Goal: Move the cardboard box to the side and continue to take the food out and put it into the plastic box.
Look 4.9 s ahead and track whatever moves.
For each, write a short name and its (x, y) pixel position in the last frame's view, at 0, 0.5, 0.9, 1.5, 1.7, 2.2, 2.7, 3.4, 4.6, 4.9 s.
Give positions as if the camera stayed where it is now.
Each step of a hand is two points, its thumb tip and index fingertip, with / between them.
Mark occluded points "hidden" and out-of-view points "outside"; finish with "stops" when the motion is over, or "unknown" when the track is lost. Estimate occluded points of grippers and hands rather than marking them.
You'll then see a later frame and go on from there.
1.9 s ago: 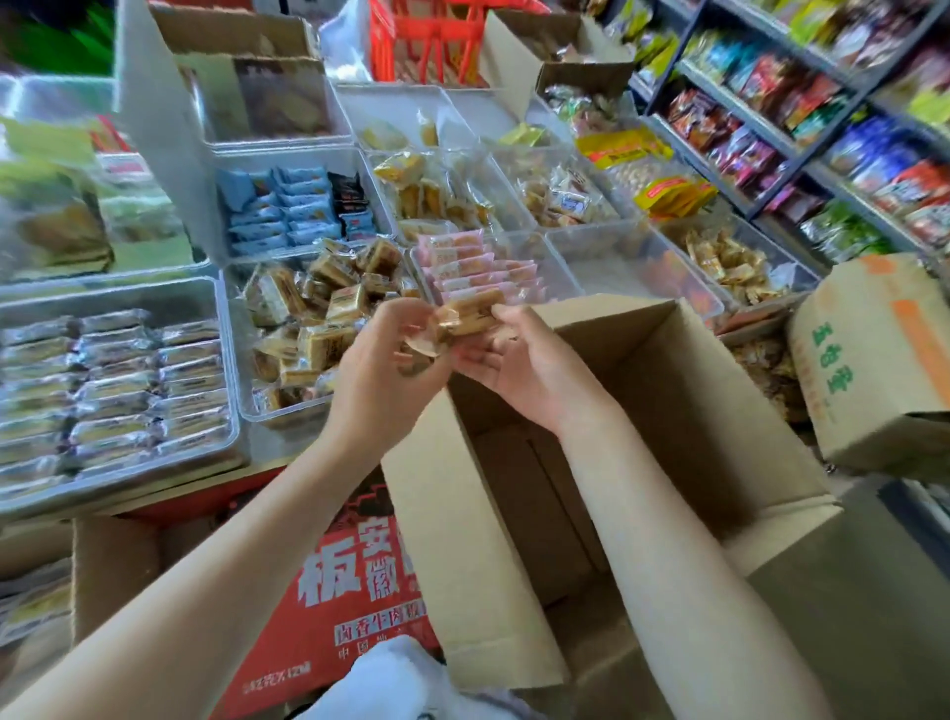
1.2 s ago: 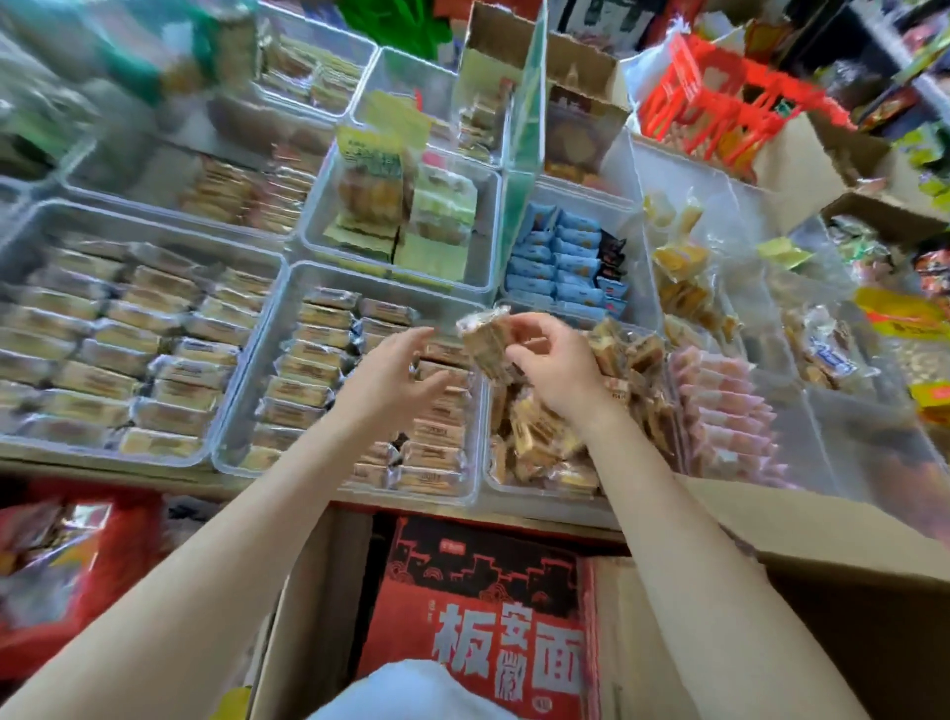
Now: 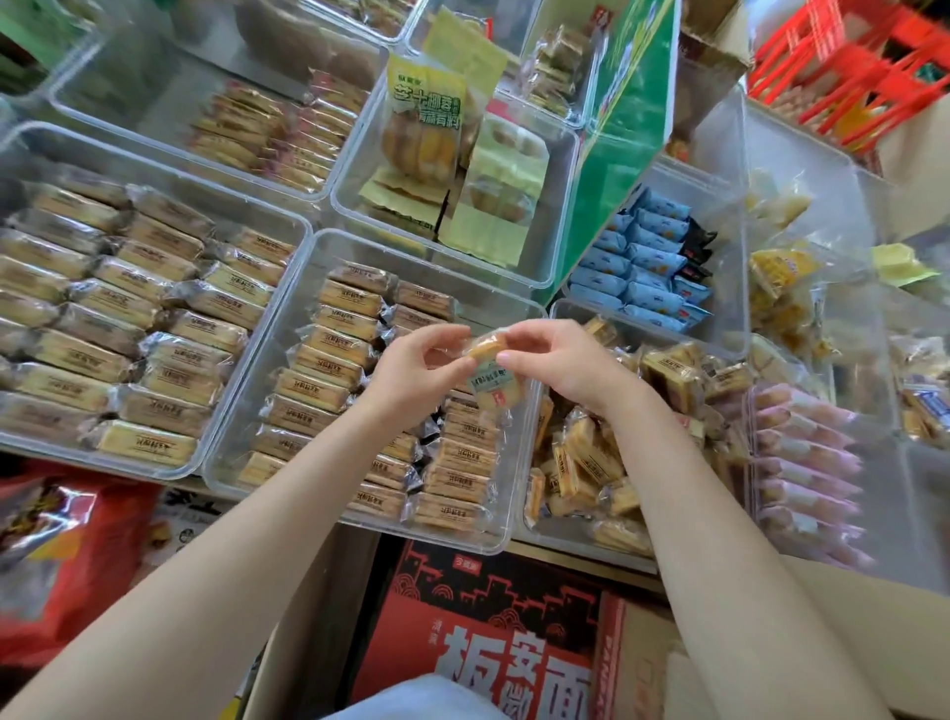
clear-wrapped golden cake: (491, 368) (472, 337) hidden hidden hidden hidden hidden (489, 345) stops
clear-wrapped golden cake: hidden hidden hidden outside outside outside outside outside (477, 312) (474, 315)
left hand: (473, 362)/(468, 326) (433, 384)/(428, 337) (441, 395)/(424, 340) outside outside outside outside outside (409, 366)/(424, 341) (435, 372)/(434, 319)
right hand: (499, 357)/(488, 348) (471, 338)/(470, 331) (435, 341)/(468, 324) outside outside outside outside outside (506, 324)/(493, 312) (469, 345)/(489, 318)

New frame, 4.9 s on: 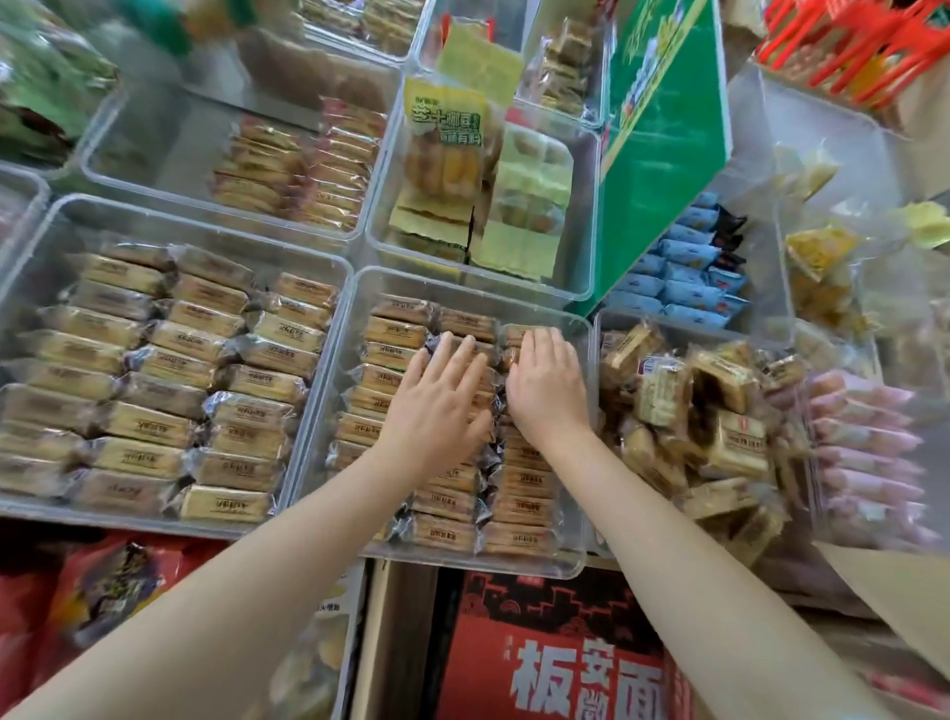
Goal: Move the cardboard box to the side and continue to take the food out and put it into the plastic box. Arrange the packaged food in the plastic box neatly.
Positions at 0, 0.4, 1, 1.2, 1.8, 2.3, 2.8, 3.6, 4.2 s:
clear-wrapped golden cake: (518, 336) (526, 337) (538, 339) stops
left hand: (491, 401)/(482, 346) (488, 414)/(472, 356) (461, 422)/(458, 381) (401, 491)/(406, 479) (194, 675)/(216, 648) outside outside outside outside
right hand: (517, 367)/(532, 335) (512, 367)/(526, 330) (536, 446)/(527, 431) (532, 530)/(510, 538) (368, 654)/(358, 671) (75, 535)/(78, 539) (0, 464)/(75, 480) (44, 435)/(73, 448) (69, 443)/(75, 453)

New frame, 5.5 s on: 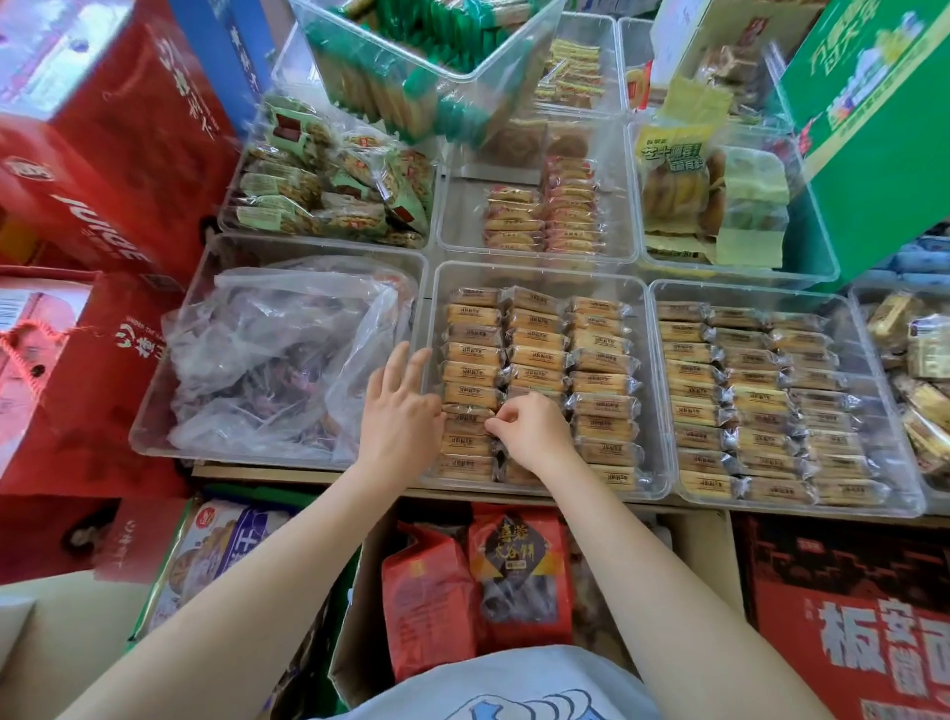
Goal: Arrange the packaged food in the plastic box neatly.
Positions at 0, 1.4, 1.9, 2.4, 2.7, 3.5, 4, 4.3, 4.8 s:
left hand: (438, 419)/(426, 432) (439, 453)/(433, 451) (440, 440)/(429, 416) (448, 399)/(437, 383) (448, 381)/(433, 386) (444, 389)/(434, 395) (459, 408)/(447, 406) (458, 400)/(445, 375) (448, 385)/(451, 372)
right hand: (489, 416)/(496, 431) (486, 461)/(493, 475) (486, 438)/(506, 450) (510, 393)/(509, 400) (493, 388)/(497, 394) (482, 400)/(500, 392) (495, 363)/(501, 359) (494, 369)/(500, 374) (491, 369)/(487, 374)

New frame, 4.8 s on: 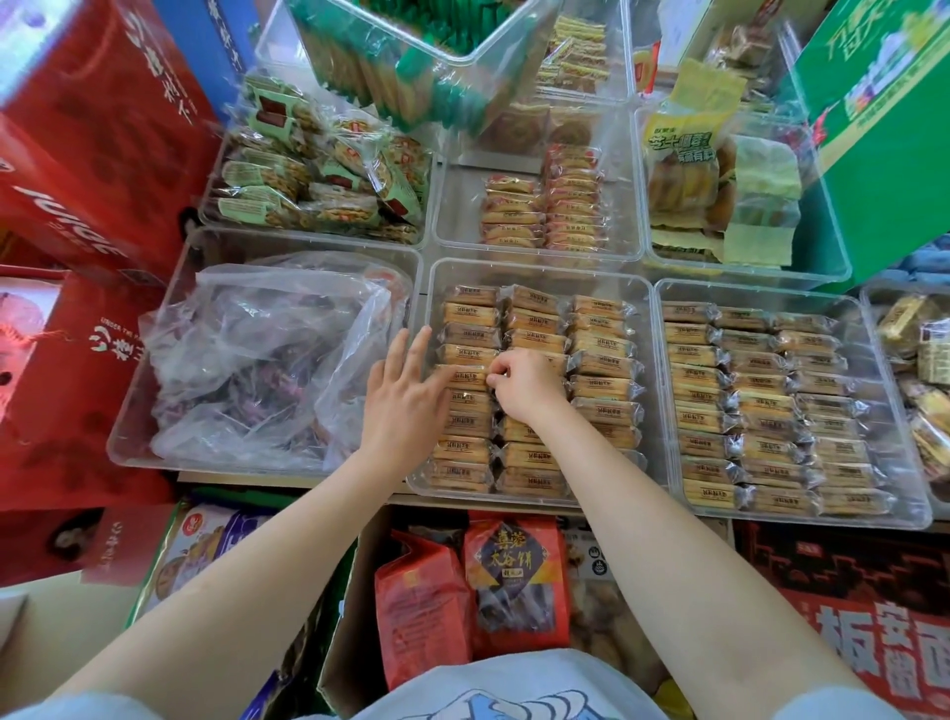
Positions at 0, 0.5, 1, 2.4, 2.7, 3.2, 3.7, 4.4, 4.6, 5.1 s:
left hand: (443, 390)/(447, 376) (444, 393)/(451, 385) (446, 344)/(435, 357) (459, 364)/(454, 312) (465, 363)/(456, 320) (482, 375)/(475, 331) (487, 376)/(481, 332) (486, 356)/(469, 311) (512, 360)/(498, 309) (535, 348)/(524, 300)
right hand: (489, 372)/(485, 377) (507, 361)/(506, 368) (498, 347)/(499, 354) (498, 322)/(495, 328) (494, 329)/(495, 345) (496, 354)/(505, 350) (490, 348)/(495, 350) (541, 284)/(535, 294) (563, 312)/(557, 303) (557, 299)/(565, 304)

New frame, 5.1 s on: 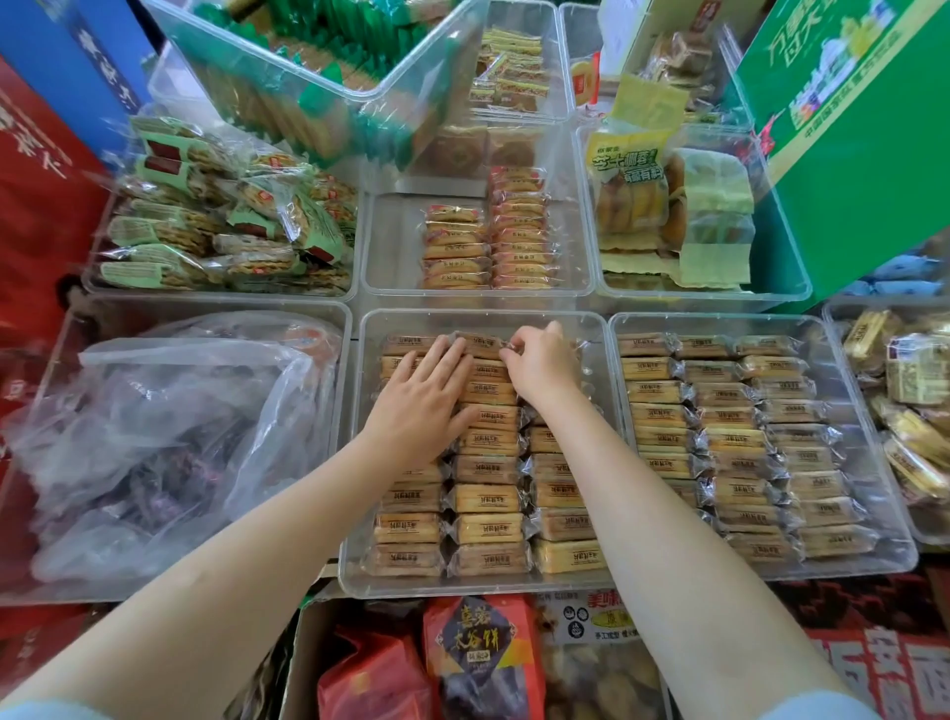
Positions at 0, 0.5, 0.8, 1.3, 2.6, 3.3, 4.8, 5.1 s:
left hand: (482, 403)/(469, 347) (490, 397)/(479, 344) (488, 399)/(478, 345) (493, 399)/(480, 349) (509, 433)/(488, 371) (504, 458)/(496, 394) (516, 429)/(494, 364) (496, 410)/(473, 349)
right hand: (505, 343)/(516, 345) (520, 335)/(530, 339) (513, 361)/(530, 350) (524, 353)/(526, 363) (503, 411)/(521, 408) (504, 398)/(514, 405) (518, 392)/(522, 374) (524, 354)/(520, 326)

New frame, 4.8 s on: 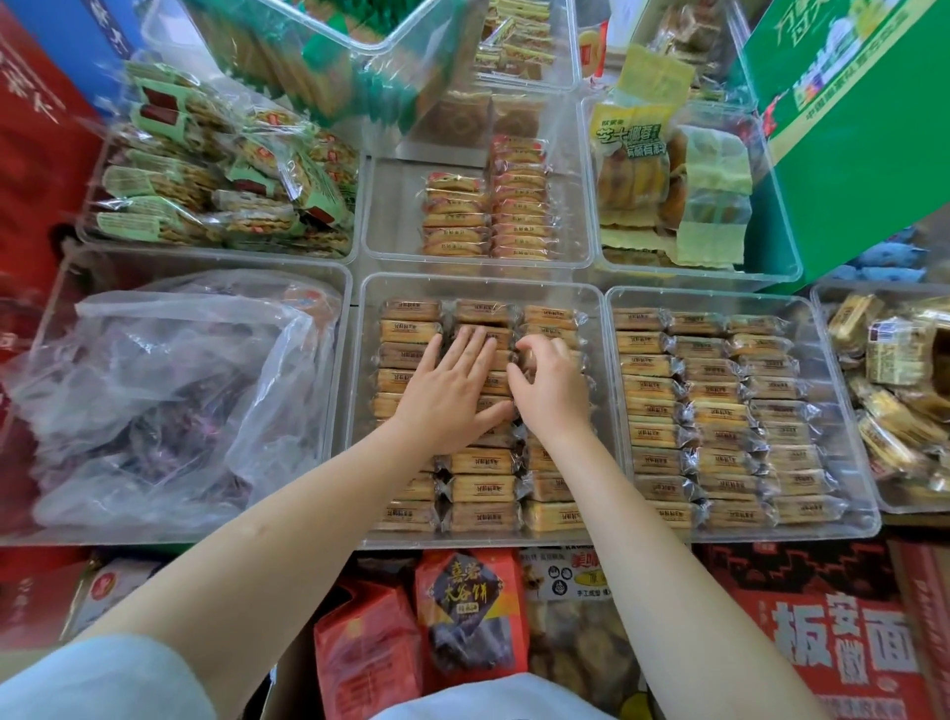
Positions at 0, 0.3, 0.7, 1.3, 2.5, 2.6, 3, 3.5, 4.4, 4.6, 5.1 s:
left hand: (511, 396)/(492, 334) (493, 377)/(472, 318) (487, 368)/(468, 312) (493, 450)/(485, 387) (483, 430)/(466, 368) (483, 431)/(466, 370) (485, 431)/(473, 371) (498, 453)/(491, 388) (497, 482)/(485, 418) (496, 490)/(485, 420) (486, 526)/(472, 456)
right hand: (515, 361)/(519, 344) (522, 324)/(519, 297) (516, 340)/(508, 315) (513, 397)/(516, 395) (506, 396)/(514, 401) (506, 399)/(511, 404) (502, 394)/(503, 410) (501, 436)/(516, 418) (508, 413)/(516, 413) (501, 453)/(511, 447) (506, 443)/(513, 449)

